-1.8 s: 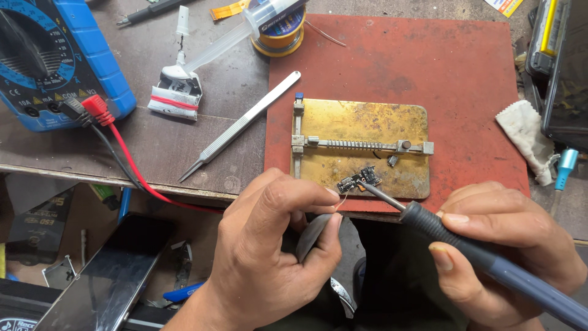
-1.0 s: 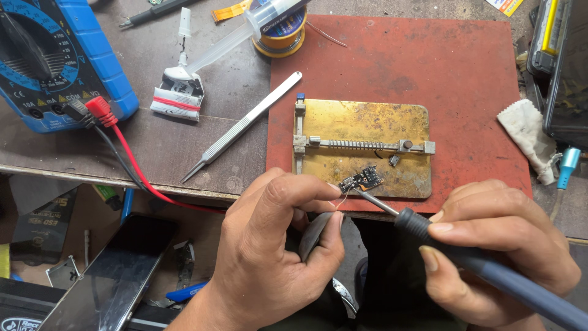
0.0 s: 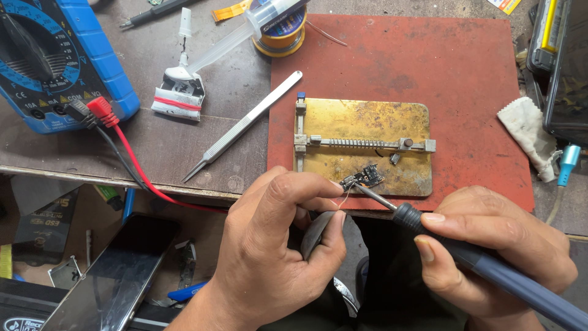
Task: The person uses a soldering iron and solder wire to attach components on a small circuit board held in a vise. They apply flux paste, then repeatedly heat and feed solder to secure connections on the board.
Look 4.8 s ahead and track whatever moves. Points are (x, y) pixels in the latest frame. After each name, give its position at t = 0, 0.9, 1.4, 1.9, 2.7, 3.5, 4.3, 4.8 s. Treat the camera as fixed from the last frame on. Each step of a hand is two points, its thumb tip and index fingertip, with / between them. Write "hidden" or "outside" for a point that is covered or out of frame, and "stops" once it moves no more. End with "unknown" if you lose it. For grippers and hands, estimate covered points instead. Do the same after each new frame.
blue-grey soldering iron: (480, 261) (479, 254) (477, 255) (476, 257) (491, 252) (477, 260) (466, 264) (469, 263)
right hand: (422, 228)/(441, 208) (419, 220)/(441, 203) (418, 219)/(441, 202) (415, 222)/(439, 205) (446, 227)/(465, 206) (421, 228)/(441, 206) (404, 238)/(422, 215) (404, 231)/(426, 211)

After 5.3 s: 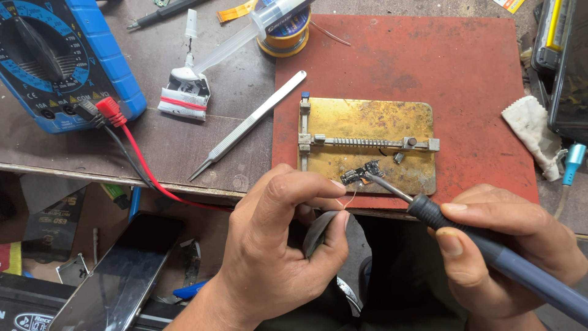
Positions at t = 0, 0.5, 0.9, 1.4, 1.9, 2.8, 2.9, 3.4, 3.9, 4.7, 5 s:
blue-grey soldering iron: (489, 252) (484, 257) (486, 242) (479, 249) (472, 249) (473, 248) (471, 247) (473, 247) (481, 242) (479, 245) (475, 244)
flat green-grey spool of solder wick: (317, 232) (312, 225) (309, 225) (309, 224) (308, 223) (312, 224) (311, 221) (297, 204) (300, 212) (293, 205) (293, 205)
left hand: (344, 215)/(332, 188) (336, 207)/(326, 182) (332, 207)/(322, 178) (332, 208)/(319, 175) (329, 208)/(317, 172) (338, 207)/(306, 162) (341, 207)/(300, 164) (336, 200)/(312, 186) (349, 204)/(321, 192) (341, 197)/(310, 188) unknown
right hand: (447, 226)/(465, 203) (422, 239)/(452, 205) (423, 225)/(462, 207) (409, 229)/(438, 211) (406, 230)/(429, 213) (408, 229)/(431, 212) (408, 230)/(430, 213) (407, 229)/(432, 212) (420, 224)/(449, 211) (415, 227)/(444, 210) (409, 228)/(438, 212)

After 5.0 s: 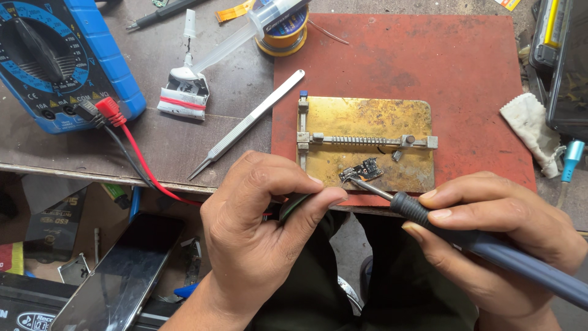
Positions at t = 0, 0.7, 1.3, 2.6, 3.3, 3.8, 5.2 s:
blue-grey soldering iron: (478, 243) (476, 243) (475, 244) (471, 238) (464, 207) (439, 159) (405, 130)
flat green-grey spool of solder wick: (294, 204) (294, 205) (294, 205) (293, 195) (291, 168) (296, 136) (278, 117)
right hand: (411, 227)/(440, 211) (413, 229)/(435, 209) (411, 232)/(430, 212) (403, 220)/(421, 200) (392, 192)/(402, 175) (385, 158)/(393, 143) (365, 135)/(370, 120)

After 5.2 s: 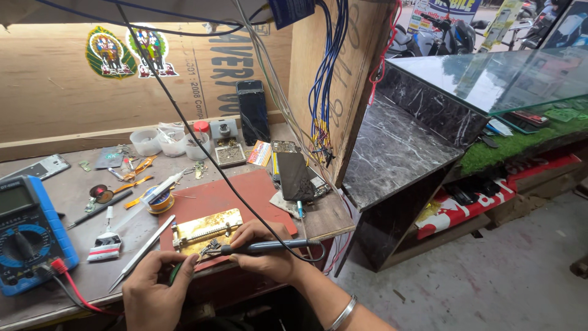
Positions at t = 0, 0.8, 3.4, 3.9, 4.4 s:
blue-grey soldering iron: (260, 246) (269, 242) (280, 238) (280, 236) (291, 222)
right hand: (237, 259)/(236, 248) (242, 254)/(246, 240) (252, 239)/(254, 228) (253, 239)/(254, 229) (265, 227)/(262, 218)

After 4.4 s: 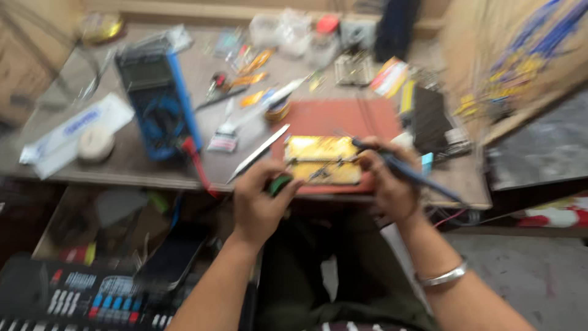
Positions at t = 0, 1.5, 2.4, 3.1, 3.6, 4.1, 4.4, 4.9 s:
blue-grey soldering iron: (397, 164) (382, 223) (392, 229) (397, 241) stops
flat green-grey spool of solder wick: (278, 184) (288, 236) (289, 232) stops
small black circuit board: (320, 174) (320, 174) (320, 174) (318, 201) stops
left hand: (302, 182)/(287, 175) (320, 223)/(301, 217) (322, 221)/(305, 216) (319, 220)/(306, 214) (319, 218)/(305, 214) (320, 219)/(306, 215) (322, 222)/(305, 215) (314, 220)/(306, 213)
right hand: (367, 159)/(365, 148) (339, 208)/(347, 194) (353, 212)/(358, 198) (352, 222)/(356, 213) (346, 225)/(351, 215) stops

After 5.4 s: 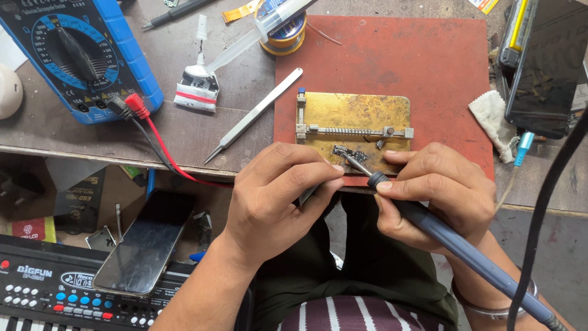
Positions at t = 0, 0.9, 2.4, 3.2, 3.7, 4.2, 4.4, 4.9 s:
blue-grey soldering iron: (446, 236) (445, 233) (462, 230) (453, 229) (453, 228) (453, 227) (453, 227) (482, 206)
left hand: (339, 178)/(333, 170) (339, 180)/(331, 171) (343, 177)/(334, 167) (344, 178)/(335, 168) (343, 178)/(336, 168) (343, 178)/(335, 169) (342, 178)/(334, 169) (333, 169)/(318, 164)
right hand: (377, 189)/(388, 184) (378, 189)/(388, 183) (393, 182)/(401, 175) (382, 183)/(395, 177) (381, 183)/(396, 176) (382, 181)/(397, 176) (381, 182)/(396, 176) (422, 168)/(431, 156)

